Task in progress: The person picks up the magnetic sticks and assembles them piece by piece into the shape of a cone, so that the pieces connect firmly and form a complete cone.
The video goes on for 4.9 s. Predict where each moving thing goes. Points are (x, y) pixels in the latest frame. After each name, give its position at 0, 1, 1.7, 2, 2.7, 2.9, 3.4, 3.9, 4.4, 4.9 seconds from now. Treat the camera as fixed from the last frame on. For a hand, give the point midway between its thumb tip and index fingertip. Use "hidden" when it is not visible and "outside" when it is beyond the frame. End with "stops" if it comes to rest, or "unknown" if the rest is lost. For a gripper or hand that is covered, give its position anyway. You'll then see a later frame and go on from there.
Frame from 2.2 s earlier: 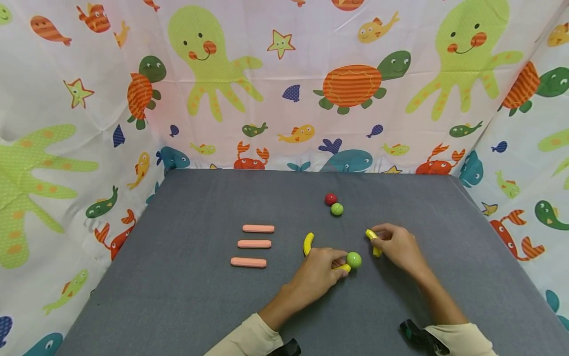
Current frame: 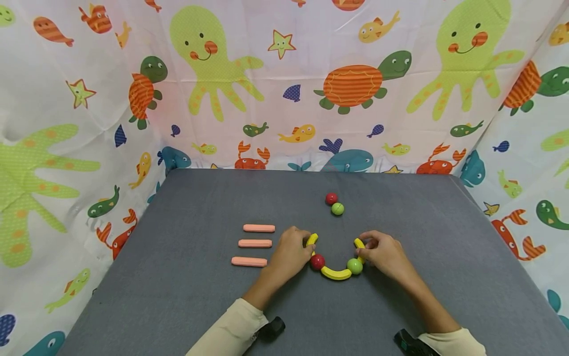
yellow curved magnetic stick: (361, 246) (348, 237) stops
yellow curved magnetic stick: (336, 275) (352, 273) stops
yellow curved magnetic stick: (310, 243) (320, 254) stops
green magnetic ball: (355, 266) (360, 255) stops
red magnetic ball: (317, 262) (332, 272) stops
left hand: (316, 241) (324, 249) (326, 249) (326, 241) (331, 212) (333, 208) (338, 206) (340, 209) (344, 212) (341, 215)
right hand: (358, 244) (350, 233) stops

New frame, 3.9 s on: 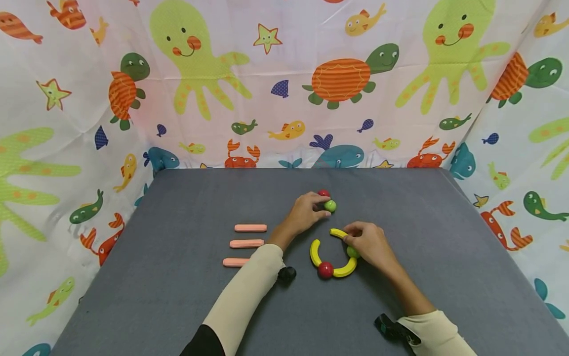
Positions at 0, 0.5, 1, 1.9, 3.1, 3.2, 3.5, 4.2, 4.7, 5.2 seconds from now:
green magnetic ball: (330, 206) (331, 211) (328, 213) (320, 221) (324, 229) stops
left hand: (332, 206) (335, 208) (333, 212) (327, 222) (328, 228) (326, 230) (323, 235) (318, 227) (320, 230) (314, 235)
right hand: (345, 234) (345, 234) (341, 234) (344, 233) (341, 233) (341, 232) (341, 232) (342, 233) (341, 233) (331, 228)

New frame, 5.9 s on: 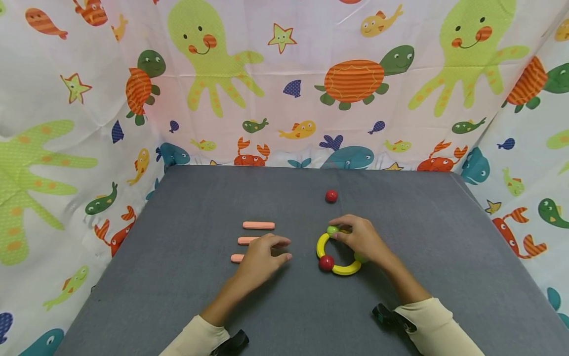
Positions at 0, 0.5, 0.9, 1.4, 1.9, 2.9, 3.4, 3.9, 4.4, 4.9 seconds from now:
yellow curved magnetic stick: (344, 232) (359, 252) (363, 253) (369, 258) (363, 262) (343, 266) (335, 265) stops
yellow curved magnetic stick: (348, 270) (332, 266) (330, 260) (332, 255) (330, 249) (320, 239) (317, 236) (315, 239) (315, 240) (315, 234)
yellow curved magnetic stick: (320, 245) (327, 234) (338, 231) (349, 231) (354, 231) (351, 237) (347, 237) stops
green magnetic ball: (360, 256) (353, 266) (351, 267) (351, 266) (344, 264) (324, 258) (316, 254) stops
green magnetic ball: (333, 231) (345, 232) (355, 235) (366, 239) (369, 244) (359, 254) (353, 255) stops
red magnetic ball: (326, 263) (319, 249) (323, 241) (331, 236) (335, 231) (334, 229) stops
pink straight magnetic stick: (238, 258) (248, 259) (254, 260) (253, 257) (265, 236) (312, 211) (327, 212) (331, 216) stops
left hand: (294, 248) (277, 255) (266, 257) (258, 256) (269, 239) (316, 217) (331, 217) (335, 220) (332, 221) (309, 224)
right hand: (333, 229) (343, 229) (351, 232) (362, 234) (366, 241) (359, 252) (352, 254) stops

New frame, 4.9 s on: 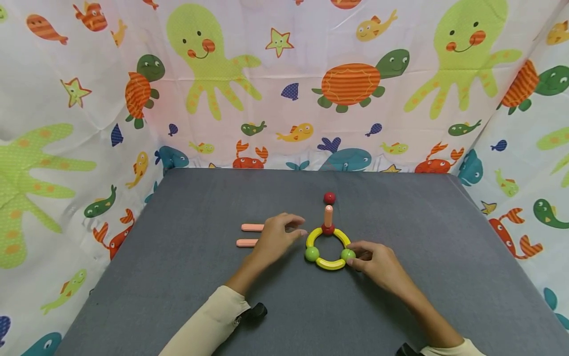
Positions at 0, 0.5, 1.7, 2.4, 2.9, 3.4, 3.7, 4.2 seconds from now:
yellow curved magnetic stick: (331, 265) (334, 265) (335, 266) (321, 261) (313, 258) stops
green magnetic ball: (312, 254) (315, 254) (317, 252) (309, 244) (305, 239) stops
green magnetic ball: (348, 255) (351, 255) (354, 258) (342, 261) (334, 262) stops
pink straight magnetic stick: (248, 242) hidden (257, 237) (271, 222) (289, 220) (304, 220) stops
left hand: (307, 226) (279, 234) (259, 237) (274, 229) (293, 227) (309, 228) stops
right hand: (348, 254) (351, 253) (353, 257) (344, 259) (338, 261) stops

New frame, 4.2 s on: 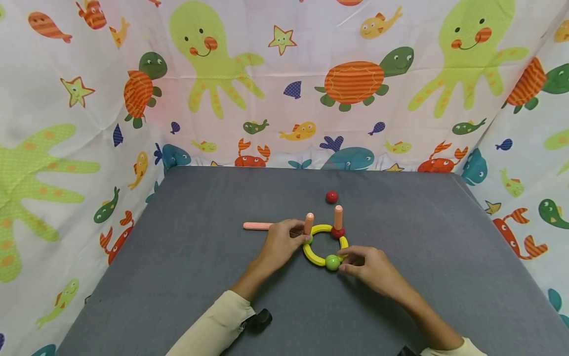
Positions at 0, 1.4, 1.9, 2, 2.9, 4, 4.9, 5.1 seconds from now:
yellow curved magnetic stick: (312, 257) (312, 254) (310, 251) (309, 248) (307, 234) (314, 224) stops
yellow curved magnetic stick: (321, 227) (323, 227) (329, 229) (332, 229) (337, 234) stops
yellow curved magnetic stick: (344, 243) (345, 251) (344, 257) (341, 260) (325, 264) (317, 256) stops
green magnetic ball: (308, 238) (309, 237) (312, 233) (315, 232) (323, 227) (327, 223) stops
green magnetic ball: (333, 262) (332, 261) (326, 263) (323, 263) (306, 252) (303, 242) stops
red magnetic ball: (338, 232) (339, 232) (345, 238) (347, 241) (344, 254) (338, 252) stops
pink straight magnetic stick: (338, 218) (340, 217) (347, 223) (348, 225) (346, 238) (341, 235) stops
pink straight magnetic stick: (309, 223) (311, 222) (315, 219) (316, 218) (325, 215) (328, 210) stops
left hand: (312, 231) (312, 233) (315, 230) (316, 229) (325, 224) (326, 218) (295, 216) (285, 215)
right hand: (339, 259) (341, 229) (348, 237) (348, 239) (345, 253) (340, 250) stops

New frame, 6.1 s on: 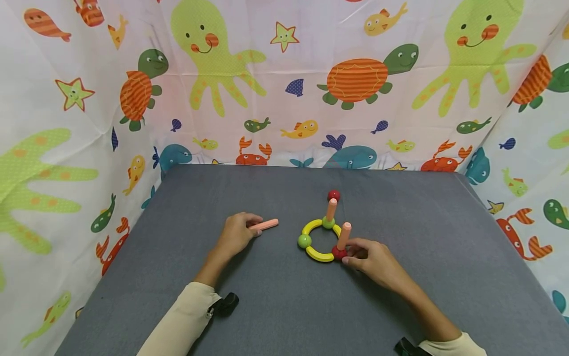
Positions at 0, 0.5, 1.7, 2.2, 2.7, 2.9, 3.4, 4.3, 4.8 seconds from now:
pink straight magnetic stick: (264, 224) (270, 216) (309, 223) stops
left hand: (266, 224) (273, 221) (313, 230) stops
right hand: (343, 252) (344, 252) (343, 251) (348, 247) (347, 225) (347, 217) (341, 197) stops

